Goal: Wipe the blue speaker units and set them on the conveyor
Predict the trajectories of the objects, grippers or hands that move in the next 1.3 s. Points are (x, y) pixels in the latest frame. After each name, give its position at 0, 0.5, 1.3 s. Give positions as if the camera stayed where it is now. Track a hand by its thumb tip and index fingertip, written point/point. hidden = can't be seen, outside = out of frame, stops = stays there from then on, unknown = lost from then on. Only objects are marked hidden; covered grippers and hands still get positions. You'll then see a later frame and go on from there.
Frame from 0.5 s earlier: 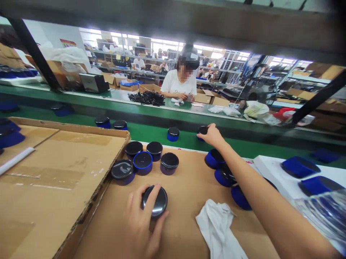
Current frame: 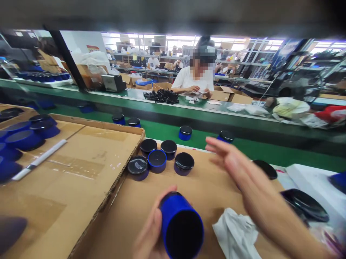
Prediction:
blue speaker with black cap: (181, 224) (213, 245) (209, 241)
left hand: (157, 202)/(172, 190) (194, 216)/(204, 206) (202, 223)/(206, 203)
right hand: (220, 150)/(206, 137) (219, 217)/(196, 209) (213, 237)/(198, 201)

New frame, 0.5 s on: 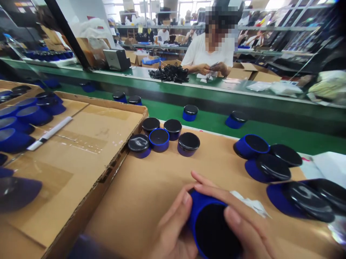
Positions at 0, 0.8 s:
left hand: (192, 196)/(206, 188) (200, 205)/(209, 184)
right hand: (223, 201)/(196, 190) (213, 220)/(199, 181)

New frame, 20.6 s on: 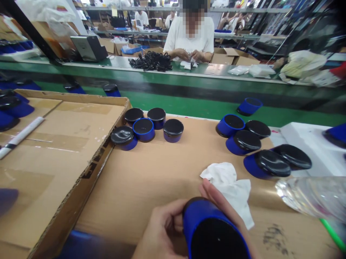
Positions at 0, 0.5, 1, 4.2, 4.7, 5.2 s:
blue speaker with black cap: hidden hidden hidden (212, 143) (208, 140) (215, 136)

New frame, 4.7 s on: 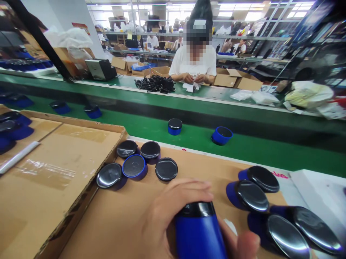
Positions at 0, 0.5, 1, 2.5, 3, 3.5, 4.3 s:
blue speaker with black cap: (198, 232) (208, 222) (203, 140) (184, 120) stops
blue speaker with black cap: (222, 135) (222, 135) (222, 135) (200, 206) (199, 208) (188, 196) (209, 231)
left hand: outside/(209, 198) (203, 240)/(229, 215) (176, 193)/(177, 167) (199, 252)/(203, 186) (197, 256)/(202, 190) (189, 222)/(185, 169) (202, 238)/(207, 195)

